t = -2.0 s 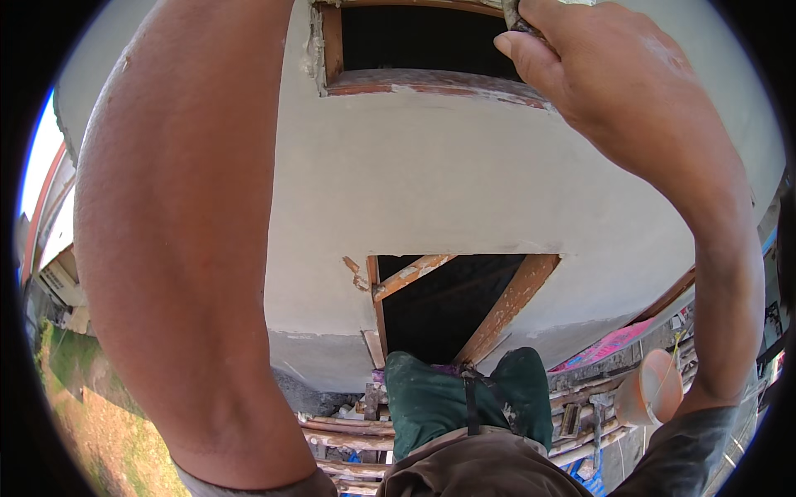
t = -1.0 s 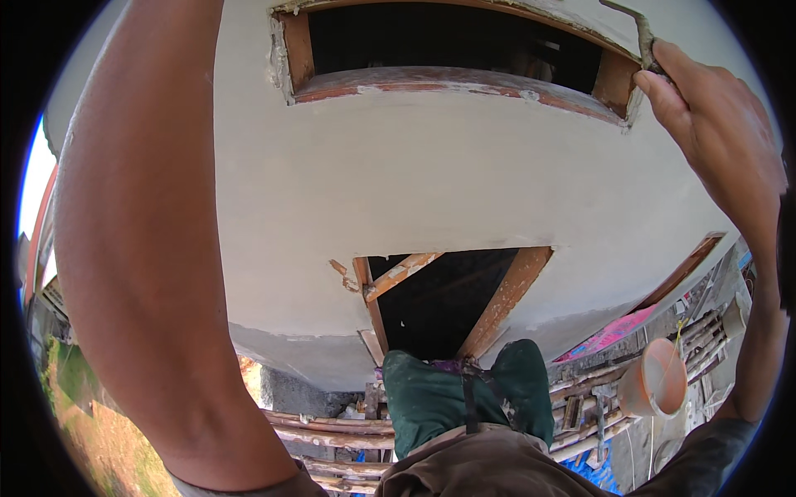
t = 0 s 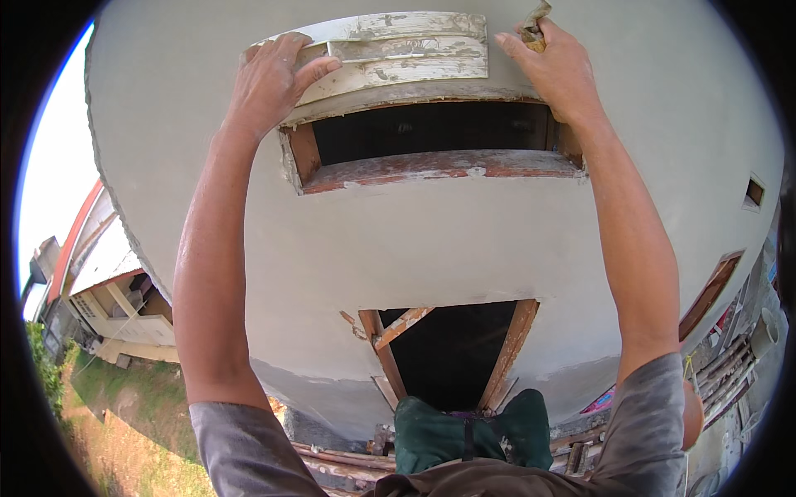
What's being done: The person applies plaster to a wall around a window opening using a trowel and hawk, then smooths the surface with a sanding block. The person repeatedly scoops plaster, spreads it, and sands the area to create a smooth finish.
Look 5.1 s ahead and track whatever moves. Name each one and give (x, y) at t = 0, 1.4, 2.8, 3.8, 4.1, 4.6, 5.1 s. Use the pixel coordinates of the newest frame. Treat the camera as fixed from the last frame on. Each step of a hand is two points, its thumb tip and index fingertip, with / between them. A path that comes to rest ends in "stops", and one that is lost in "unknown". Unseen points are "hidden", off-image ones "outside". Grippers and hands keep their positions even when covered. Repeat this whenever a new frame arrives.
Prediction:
metal trowel with wooden handle: (540, 15) (618, 110) (604, 178) (586, 177) (594, 177) (634, 342) (577, 445)
white rectangular plastering float: (367, 52) (502, 41) (162, 199) (156, 220) (160, 222) hidden hidden
left hand: (338, 66)/(301, 40) (481, 38)/(449, 3) (139, 276)/(137, 264) (138, 288)/(144, 288) (141, 290)/(145, 288) (145, 279)/(144, 268) (181, 267)/(178, 252)
right hand: (501, 40)/(525, 33) (610, 68)/(613, 67) (597, 204)/(574, 234) (579, 206)/(557, 239) (582, 208)/(560, 240) (611, 378)/(603, 392) (586, 465)/(586, 464)

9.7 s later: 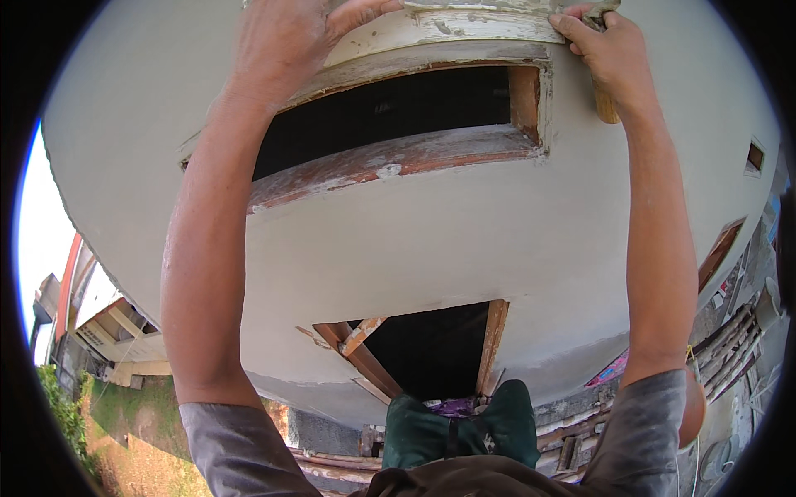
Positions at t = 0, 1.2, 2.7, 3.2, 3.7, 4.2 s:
metal trowel with wooden handle: (602, 12) (600, 97) (606, 6) (604, 9) (592, 21) (591, 24)
left hand: (377, 7)/outside (359, 4)/outside (375, 1)/outside (376, 4)/outside (365, 6)/outside (366, 5)/outside

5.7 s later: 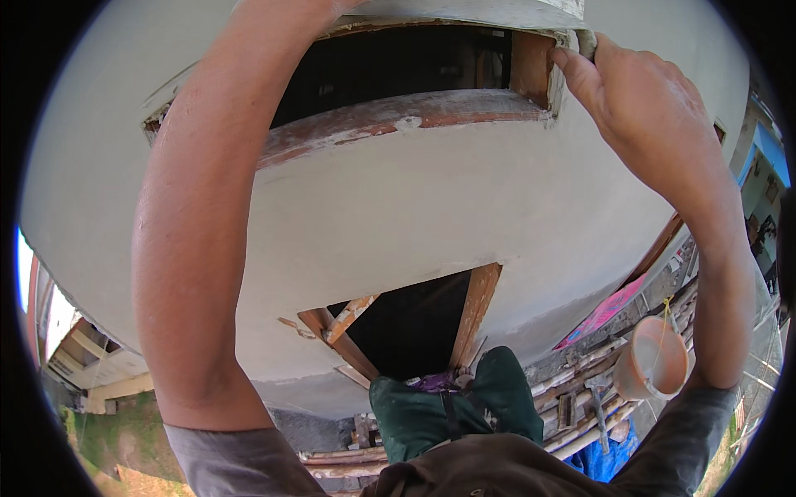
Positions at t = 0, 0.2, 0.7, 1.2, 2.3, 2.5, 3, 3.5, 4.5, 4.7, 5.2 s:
metal trowel with wooden handle: (583, 37) (612, 40) (672, 66) (692, 80) (608, 28) (643, 35) (686, 64) (698, 73) (596, 342) (574, 370) (575, 362)
white rectangular plastering float: hidden hidden hidden hidden hidden hidden hidden hidden hidden (34, 282) (241, 450)
right hand: (566, 57)/(601, 71) (594, 59)/(628, 76) (671, 88)/(701, 116) (696, 100)/(718, 128) (591, 47)/(639, 84) (627, 56)/(665, 84) (677, 83)/(705, 107) (690, 88)/(715, 121) (594, 365)/(588, 380) (576, 390)/(580, 389) (584, 394)/(593, 388)

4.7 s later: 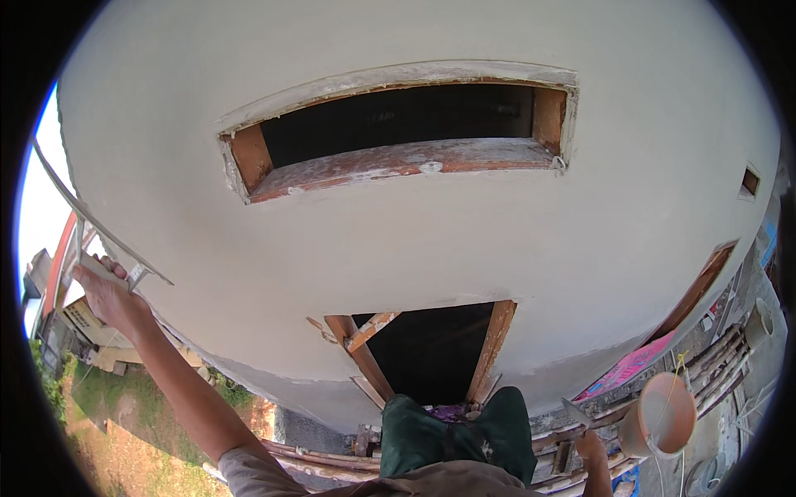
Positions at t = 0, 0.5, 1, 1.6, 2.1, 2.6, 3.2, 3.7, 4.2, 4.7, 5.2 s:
metal trowel with wooden handle: (581, 419) (582, 410) (584, 401) (564, 428) (583, 446) (594, 385) (649, 291) (563, 219) (521, 203) (509, 200) (503, 200)
white rectangular plastering float: (93, 230) (242, 429) (340, 462) (355, 458) (354, 469) (336, 474) (409, 317) (368, 243) (348, 231) (343, 230) (341, 231)
left hand: (75, 266)/(97, 256) (237, 450)/(246, 458) (330, 483)/(325, 487) (336, 449)/(327, 448) (346, 468)/(337, 468) (342, 490)/(327, 493) (396, 365)/(375, 356) (353, 286)/(331, 270) (332, 272)/(313, 253) (331, 266)/(310, 250) (327, 266)/(310, 247)
right hand: (578, 439)/(584, 439) (586, 444)/(596, 439) (579, 414)/(580, 422) (552, 429)/(558, 435) (560, 436)/(564, 444) (571, 405)/(571, 404) (610, 314)/(612, 318) (492, 236)/(499, 223) (461, 228)/(469, 227) (454, 226)/(461, 227) (454, 224)/(457, 228)

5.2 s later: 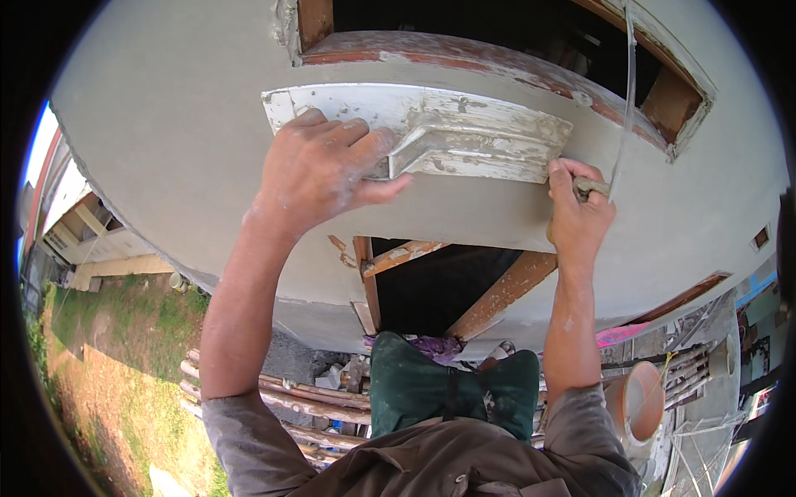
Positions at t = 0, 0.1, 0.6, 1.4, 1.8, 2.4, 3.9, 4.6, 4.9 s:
metal trowel with wooden handle: (618, 162) (617, 160) (620, 155) (614, 168) (619, 167) (629, 165) (478, 117) (597, 169) (624, 190)
white rectangular plastering float: (420, 132) (421, 131) (422, 133) (419, 131) (420, 132) (419, 132) (402, 128) (413, 129) (417, 128)
left hand: (390, 175)/(379, 145) (392, 175)/(377, 145) (393, 174)/(378, 145) (384, 175)/(372, 143) (384, 175)/(369, 144) (392, 171)/(375, 139) (420, 169)/(390, 147) (413, 170)/(381, 144) (402, 172)/(378, 137)
right hand: (556, 164)/(556, 169) (556, 164)/(555, 169) (556, 162)/(559, 165) (553, 163)/(553, 167) (554, 162)/(554, 165) (564, 166)/(566, 175) (591, 131)/(541, 98) (689, 217)/(667, 182) (706, 248)/(689, 208)

